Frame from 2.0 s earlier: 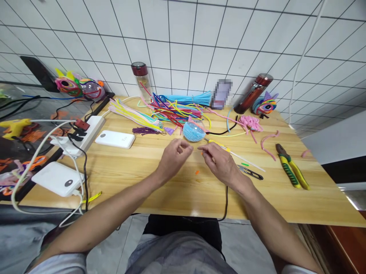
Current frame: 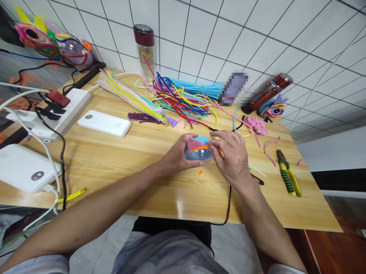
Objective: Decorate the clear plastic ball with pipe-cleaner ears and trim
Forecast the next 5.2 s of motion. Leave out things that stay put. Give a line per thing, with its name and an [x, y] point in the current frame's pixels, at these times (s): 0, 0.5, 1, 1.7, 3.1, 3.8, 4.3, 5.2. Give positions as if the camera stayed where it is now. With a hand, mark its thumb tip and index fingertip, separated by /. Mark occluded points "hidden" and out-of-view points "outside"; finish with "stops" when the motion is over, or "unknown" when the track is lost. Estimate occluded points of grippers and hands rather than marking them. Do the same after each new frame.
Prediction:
right hand: [211, 144]/[208, 145] [212, 148]/[205, 145] [214, 151]/[206, 146] [210, 153]/[207, 146] [214, 149]/[213, 146] [209, 153]/[206, 148] [214, 152]/[211, 148] [210, 149]/[209, 151]

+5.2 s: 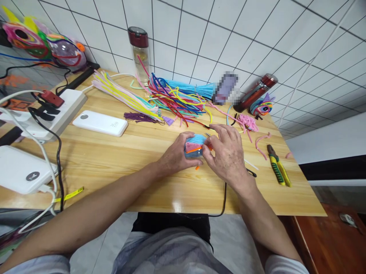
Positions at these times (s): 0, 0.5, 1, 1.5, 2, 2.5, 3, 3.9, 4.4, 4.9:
clear plastic ball with pink pipe-cleaner ears: [196, 147] [197, 147] [196, 147] [193, 140] [186, 130] [182, 128] [185, 128] stops
yellow hot glue gun: [220, 147] [220, 147] [220, 147] [221, 146] [249, 140] [226, 136] [222, 139] stops
left hand: [201, 164]/[195, 136] [201, 163]/[194, 135] [200, 164]/[196, 136] [198, 155]/[190, 129] [192, 145]/[182, 121] [189, 142]/[179, 118] [192, 144]/[183, 121] stops
right hand: [205, 144]/[205, 146] [217, 146]/[214, 147] [229, 166]/[227, 168] [217, 152]/[222, 158] [242, 155]/[241, 151] [221, 150]/[216, 148] [218, 156]/[212, 149] [218, 154]/[214, 152] [218, 155]/[214, 154] [217, 155]/[215, 155]

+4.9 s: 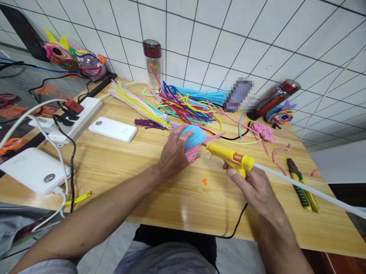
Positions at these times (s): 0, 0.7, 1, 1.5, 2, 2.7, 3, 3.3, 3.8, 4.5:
yellow hot glue gun: [230, 156] [231, 156] [232, 156] [232, 155] [230, 156] [229, 156] [229, 155] [229, 156] [253, 144] [229, 162]
right hand: [227, 170]/[224, 169] [227, 170]/[224, 168] [228, 169]/[225, 166] [229, 169]/[225, 167] [228, 170]/[224, 167] [227, 168]/[223, 167] [227, 168]/[224, 168] [226, 169]/[223, 168] [246, 154]/[240, 158] [234, 168]/[234, 169]

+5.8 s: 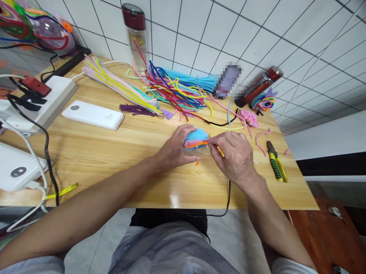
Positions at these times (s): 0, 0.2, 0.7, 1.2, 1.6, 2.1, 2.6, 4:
clear plastic ball with pink pipe-cleaner ears: [197, 142] [196, 141] [196, 141] [196, 141] [196, 140] [196, 141] [196, 139] [188, 130]
left hand: [199, 159]/[199, 131] [199, 160]/[199, 131] [198, 159]/[199, 130] [199, 159]/[199, 131] [199, 158]/[197, 130] [198, 157]/[197, 130] [198, 157]/[197, 129] [197, 141]/[183, 117]
right hand: [210, 141]/[209, 145] [209, 140]/[208, 143] [208, 139]/[206, 145] [211, 146]/[205, 142] [209, 148]/[201, 141] [206, 151]/[200, 141] [204, 151]/[199, 138] [211, 155]/[208, 157]

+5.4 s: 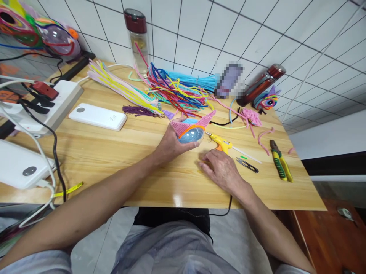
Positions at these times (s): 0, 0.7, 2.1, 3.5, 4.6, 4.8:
right hand: [201, 162]/[202, 162] [238, 142]/[235, 141] [200, 161]/[199, 165] [217, 140]/[212, 131] [210, 140]/[200, 135] [215, 143]/[207, 147]

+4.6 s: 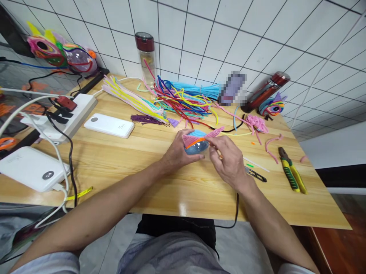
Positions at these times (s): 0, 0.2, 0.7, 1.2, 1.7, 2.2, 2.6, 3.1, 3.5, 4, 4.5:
left hand: [203, 157]/[193, 131] [203, 157]/[193, 131] [202, 156]/[195, 132] [205, 155]/[192, 129] [204, 150]/[196, 133] [199, 148]/[198, 135] [198, 146]/[197, 132] [198, 143]/[197, 130] [199, 147]/[197, 130] [205, 151]/[198, 131] [191, 140]/[198, 127]
right hand: [213, 148]/[203, 143] [218, 151]/[210, 155] [203, 152]/[203, 157] [220, 145]/[223, 147] [207, 151]/[209, 131] [220, 142]/[215, 138] [216, 144]/[212, 139] stops

